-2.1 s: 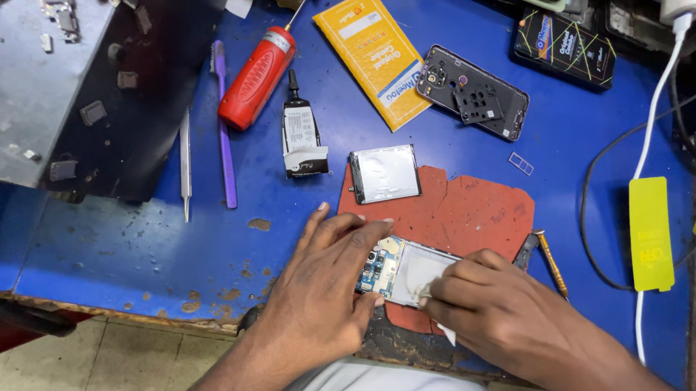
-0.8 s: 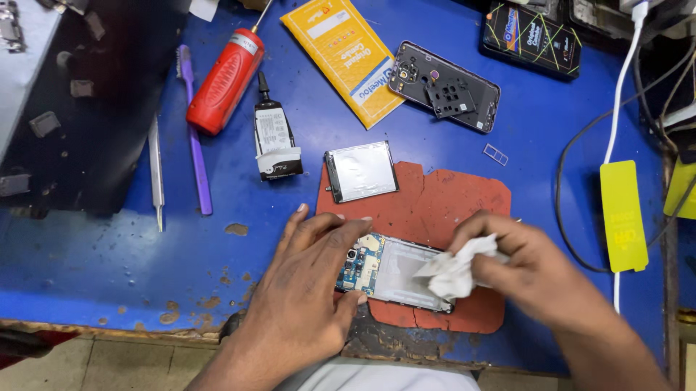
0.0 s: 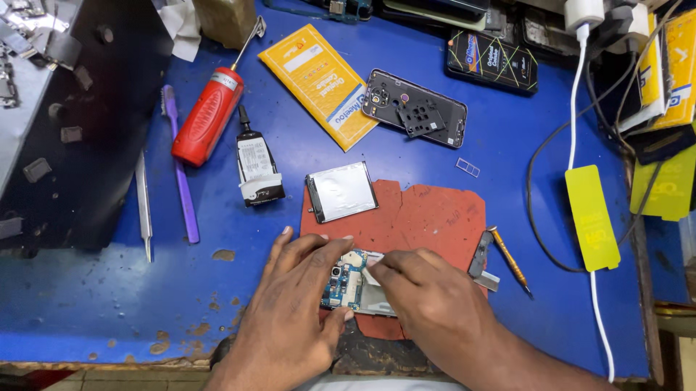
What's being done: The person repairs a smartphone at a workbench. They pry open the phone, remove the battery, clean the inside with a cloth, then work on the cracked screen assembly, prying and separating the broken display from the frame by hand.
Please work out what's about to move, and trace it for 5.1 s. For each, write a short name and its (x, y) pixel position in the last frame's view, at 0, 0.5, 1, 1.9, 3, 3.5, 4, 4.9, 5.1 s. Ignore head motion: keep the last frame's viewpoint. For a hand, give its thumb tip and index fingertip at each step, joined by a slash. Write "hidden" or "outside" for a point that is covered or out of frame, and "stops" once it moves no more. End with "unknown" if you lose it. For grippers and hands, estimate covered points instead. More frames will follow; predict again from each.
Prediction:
crumpled white cloth: (373, 267) (398, 275) (418, 281) (380, 259) (383, 262) (379, 255) (378, 257) (385, 274) (386, 277)
right hand: (398, 298)/(376, 264) (427, 299)/(401, 267) (437, 299)/(417, 274) (405, 297)/(380, 262) (385, 277)/(382, 260) (395, 291)/(376, 258) (389, 284)/(376, 261) (385, 322)/(368, 298) (388, 328)/(372, 307)

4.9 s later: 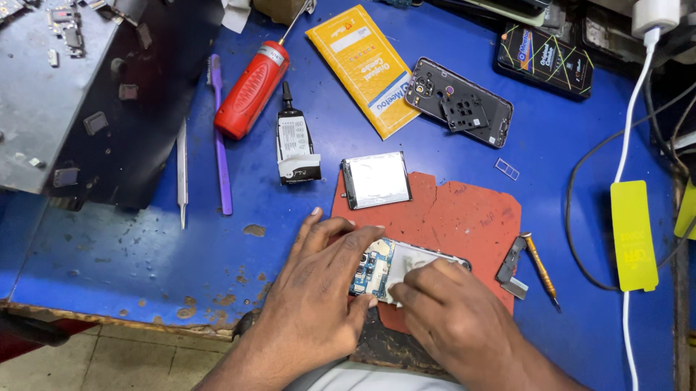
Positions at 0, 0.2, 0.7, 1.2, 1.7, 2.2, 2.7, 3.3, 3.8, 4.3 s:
smartphone with cracked screen: (398, 273) (398, 272) (403, 277) (408, 277) (419, 282) (361, 262) (400, 268) (394, 277) (388, 270) (402, 280)
crumpled white cloth: (411, 268) (411, 272) (430, 277) (516, 279) (536, 283) (475, 256) (512, 254) (420, 284) (419, 297) (418, 310)
left hand: (366, 301)/(376, 228) (366, 302)/(375, 229) (367, 303)/(376, 231) (366, 303)/(375, 228) (394, 301)/(408, 256) (459, 276)/(469, 260) (430, 322)/(443, 290) (441, 340)/(447, 321) (415, 322)/(410, 252) (414, 328)/(402, 243)
right hand: (406, 316)/(392, 290) (409, 323)/(395, 299) (458, 336)/(432, 306) (538, 284)/(532, 268) (559, 275)/(547, 264) (472, 282)/(475, 255) (533, 258)/(536, 237) (455, 319)/(432, 294) (424, 332)/(430, 314) (446, 333)/(419, 307)

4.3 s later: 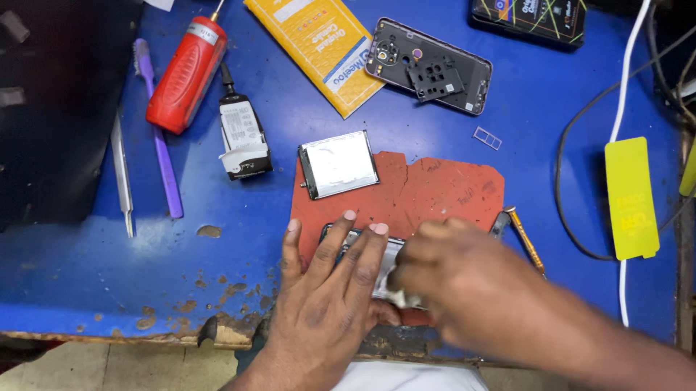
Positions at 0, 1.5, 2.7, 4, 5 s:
smartphone with cracked screen: (381, 266) (395, 265) (391, 267) (371, 266) (385, 267)
crumpled white cloth: (400, 295) (416, 282) (568, 238) (538, 261) (556, 248)
left hand: (398, 313)/(376, 228) (396, 304)/(371, 219) (400, 311)/(380, 223) (200, 267)/(179, 285) (372, 301)/(386, 281)
right hand: (431, 316)/(401, 292) (431, 310)/(421, 297) (585, 251)/(587, 228) (559, 259)/(552, 254) (576, 245)/(582, 239)

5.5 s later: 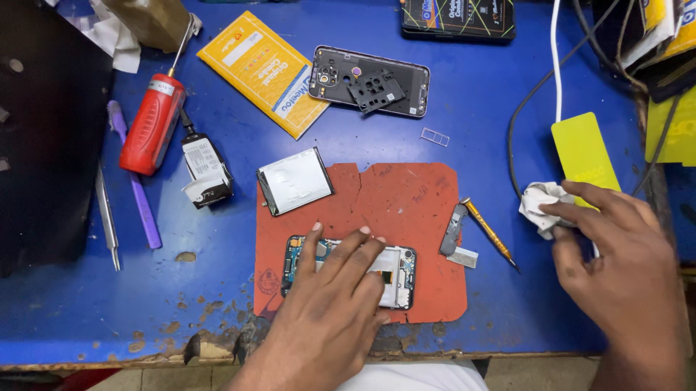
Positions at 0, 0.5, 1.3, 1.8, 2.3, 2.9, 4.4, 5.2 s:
smartphone with cracked screen: (350, 272) (361, 274) (354, 237) (352, 242) (348, 241) (348, 240) (364, 231) (388, 246)
crumpled white cloth: (545, 207) (566, 213) (517, 223) (508, 217) (513, 180) stops
small dark plastic speaker module: (452, 229) (452, 229) (452, 229) (452, 229) (453, 231) (468, 256) (465, 264) (465, 264)
small metal razor blade: (463, 257) (463, 257) (463, 257) (463, 257) (466, 257) (502, 264) (548, 234) (412, 201)
left hand: (381, 319)/(371, 293) (384, 320)/(378, 273) (320, 210)/(340, 174) (307, 198)/(344, 173) (303, 198)/(345, 178) (309, 198)/(349, 178) (339, 188)/(381, 168) (377, 177)/(424, 186)
right hand: (564, 236)/(555, 207) (578, 231)/(583, 218) (467, 263)/(474, 234) (471, 254)/(480, 228) (471, 268)/(474, 239) (496, 272)/(491, 246) (528, 248)/(539, 229) (433, 204)/(440, 186)

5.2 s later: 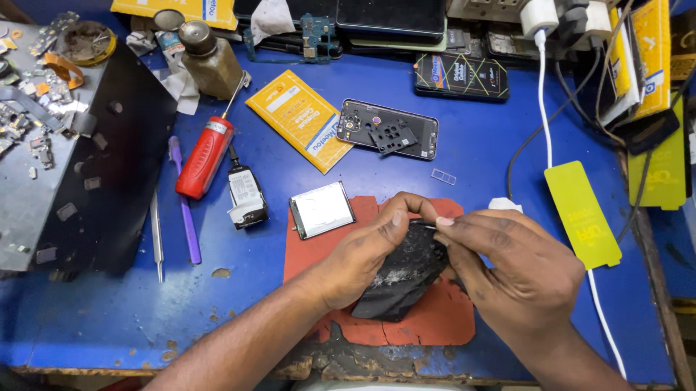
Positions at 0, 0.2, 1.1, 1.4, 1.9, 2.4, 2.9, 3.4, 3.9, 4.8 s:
smartphone with cracked screen: (402, 272) (403, 271) (405, 281) (408, 281) (405, 282) (410, 282) (411, 283) (351, 225) (347, 230) (385, 252)
small metal razor blade: (431, 225) (434, 225) (427, 232) (439, 234) (435, 239) (438, 240) (436, 237) (478, 237) (415, 224) (490, 184)
left hand: (396, 210)/(434, 220) (398, 209)/(436, 223) (404, 219)/(440, 226) (414, 229)/(443, 235) (414, 229)/(442, 235) (416, 233)/(445, 235) (417, 234)/(444, 235) (278, 161)/(333, 144) (259, 227)/(299, 170) (380, 209)/(417, 192)
right hand: (443, 235)/(450, 218) (445, 233)/(454, 219) (443, 245)/(449, 234) (455, 252)/(459, 237) (449, 247)/(463, 252) (457, 256)/(463, 244) (459, 250)/(448, 241) (485, 253)/(500, 227) (374, 314)/(403, 221) (461, 249)/(468, 185)

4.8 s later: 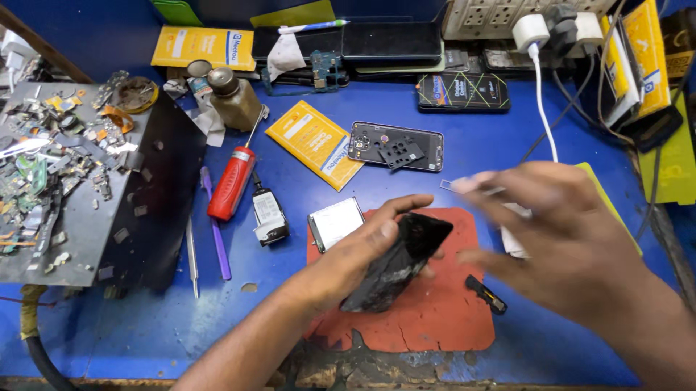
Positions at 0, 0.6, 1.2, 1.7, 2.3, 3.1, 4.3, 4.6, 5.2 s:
smartphone with cracked screen: (398, 262) (400, 267) (406, 270) (410, 272) (431, 287) (438, 303) (462, 299) (464, 300) (486, 290)
small metal razor blade: (489, 191) (443, 228) (412, 227) (415, 233) (468, 264) (468, 298) (482, 288) (480, 285) (550, 271)
left hand: (388, 221)/(426, 204) (361, 204)/(428, 216) (382, 204)/(442, 218) (392, 208)/(452, 223) (448, 316)/(419, 244) (493, 319)/(439, 305) (506, 334)/(448, 298) (502, 330)/(441, 292) (494, 330)/(459, 298)
right hand: (470, 254)/(468, 193) (452, 239)/(455, 223) (427, 233)/(429, 220) (435, 240)/(431, 226) (488, 273)/(474, 251) (489, 318)/(482, 295) (512, 304)/(490, 284) (512, 301)/(491, 286) (575, 282)/(562, 266)

